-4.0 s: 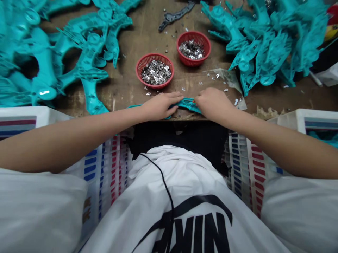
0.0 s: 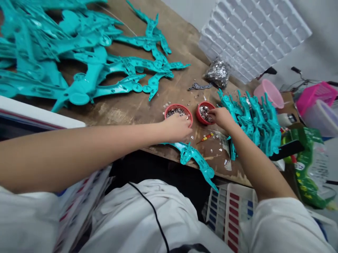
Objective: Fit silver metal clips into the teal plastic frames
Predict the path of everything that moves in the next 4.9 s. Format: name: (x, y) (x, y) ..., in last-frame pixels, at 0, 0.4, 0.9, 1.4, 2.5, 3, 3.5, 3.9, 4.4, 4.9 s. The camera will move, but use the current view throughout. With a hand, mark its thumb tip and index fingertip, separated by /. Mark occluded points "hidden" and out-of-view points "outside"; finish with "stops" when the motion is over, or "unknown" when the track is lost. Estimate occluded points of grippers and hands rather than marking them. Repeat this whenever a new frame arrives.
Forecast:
teal plastic frame: (186, 152) (186, 152) (186, 152) (184, 152) (185, 145) (185, 145) (190, 154) (184, 147) (180, 150) (180, 150)
left hand: (184, 138)/(186, 134) (182, 126)/(177, 125) (175, 121)/(176, 122) (177, 151)/(182, 156) (175, 143)/(180, 148) (182, 142)/(183, 144) (204, 151)/(196, 137) (179, 157)/(190, 151) (169, 158)/(177, 159) (171, 160)/(179, 160)
right hand: (208, 115)/(205, 116) (213, 134)/(211, 132) (201, 153)/(191, 150) (201, 157)/(199, 156) (204, 146)/(198, 143) (202, 146)/(199, 146) (199, 150)/(193, 146) (205, 142)/(204, 141) (196, 155)/(193, 157) (194, 155)/(189, 154)

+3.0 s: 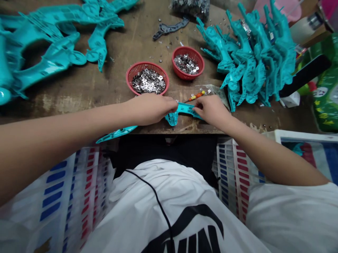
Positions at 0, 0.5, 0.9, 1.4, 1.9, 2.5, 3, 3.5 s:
teal plastic frame: (173, 113) (173, 119) (174, 116) (170, 120) (170, 120) (171, 115) (171, 115) (174, 115)
small orange and yellow screwdriver: (196, 96) (196, 96) (196, 96) (196, 96) (196, 96) (192, 106) (186, 114) (187, 114)
left hand: (166, 109)/(170, 113) (188, 109)/(175, 96) (171, 128)/(181, 118) (160, 133)/(170, 131) (162, 134)/(171, 131) (174, 117)/(175, 115) (173, 116)/(178, 112) (173, 116)/(179, 112)
right hand: (195, 108)/(192, 109) (181, 110)/(175, 109) (195, 101)/(194, 101) (187, 119)/(185, 123) (185, 121)/(180, 122) (190, 110)/(186, 107) (187, 115)/(186, 117) (190, 117)/(190, 119)

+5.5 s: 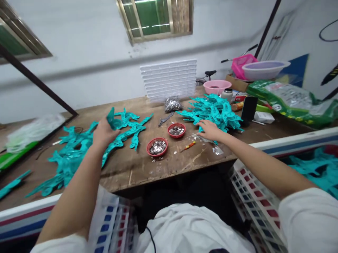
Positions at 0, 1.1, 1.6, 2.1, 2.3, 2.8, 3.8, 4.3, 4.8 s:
teal plastic frame: (111, 121) (179, 161) (169, 163) (169, 163) (169, 163) (169, 163) (169, 163) (176, 162) (174, 163)
left hand: (125, 124)/(121, 111) (174, 172)/(184, 169) (170, 151)/(172, 149) (160, 151)/(160, 153) (159, 148)/(161, 150) (162, 147)/(166, 147) (179, 157)/(178, 151) (176, 176)/(185, 163) (175, 176)/(183, 173)
right hand: (197, 133)/(195, 125) (187, 150)/(183, 146) (181, 129)/(181, 129) (181, 128)/(180, 127) (184, 141)/(184, 141) (189, 156)/(186, 158) (178, 157)/(174, 159) (188, 153)/(187, 155) (185, 161)/(184, 164)

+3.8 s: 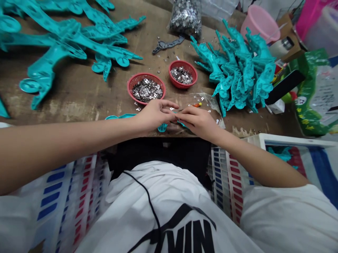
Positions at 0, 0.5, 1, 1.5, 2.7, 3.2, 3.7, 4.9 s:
teal plastic frame: (163, 125) (167, 120) (165, 121) (166, 121) (170, 122) (167, 121) (168, 121) (175, 121)
small orange and yellow screwdriver: (196, 105) (196, 105) (196, 105) (196, 105) (185, 121) (185, 123) (185, 114) (197, 110)
left hand: (180, 120)/(179, 109) (164, 135)/(178, 125) (163, 136)/(174, 135) (162, 135)/(174, 134) (169, 128)/(177, 120) (169, 124)/(176, 120) (169, 123)/(176, 122) (173, 131)/(180, 118)
right hand: (178, 119)/(170, 118) (188, 115)/(185, 116) (181, 124)/(178, 126) (179, 127)/(176, 130) (185, 123)/(181, 125) (187, 124)/(184, 125) (182, 117)/(182, 114) (183, 130)/(172, 111)

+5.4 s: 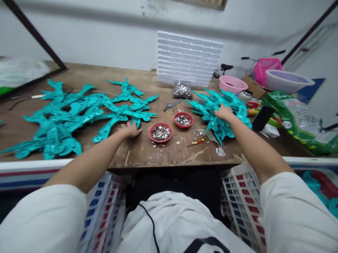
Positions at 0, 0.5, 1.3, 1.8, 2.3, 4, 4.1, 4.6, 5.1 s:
teal plastic frame: (132, 116) (141, 91) (176, 171) (175, 180) (181, 172) (173, 156) stops
silver metal clip: hidden hidden hidden hidden hidden hidden hidden (172, 129) (176, 136)
left hand: (144, 127)/(139, 121) (144, 106)/(142, 104) (158, 174)/(172, 161) (172, 184)/(182, 186) (182, 174)/(189, 173) (175, 151)/(176, 146) (171, 145)/(169, 140) (172, 135)/(176, 132) (174, 139)/(178, 139)

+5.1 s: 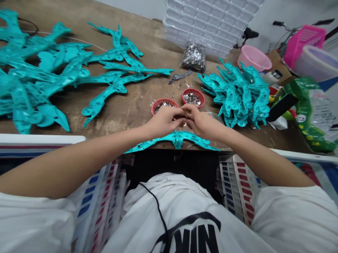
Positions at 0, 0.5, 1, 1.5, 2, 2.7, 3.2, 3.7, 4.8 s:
silver metal clip: (186, 118) (190, 116) (189, 113) (190, 113) (189, 124) (191, 135) hidden hidden hidden
left hand: (184, 121)/(188, 121) (190, 120)/(191, 118) (186, 117)/(190, 119) (189, 118)/(191, 119) (179, 116)/(184, 115) (182, 125)/(179, 123) (177, 118)/(177, 120) (171, 130)/(168, 131) (195, 130)/(192, 133)

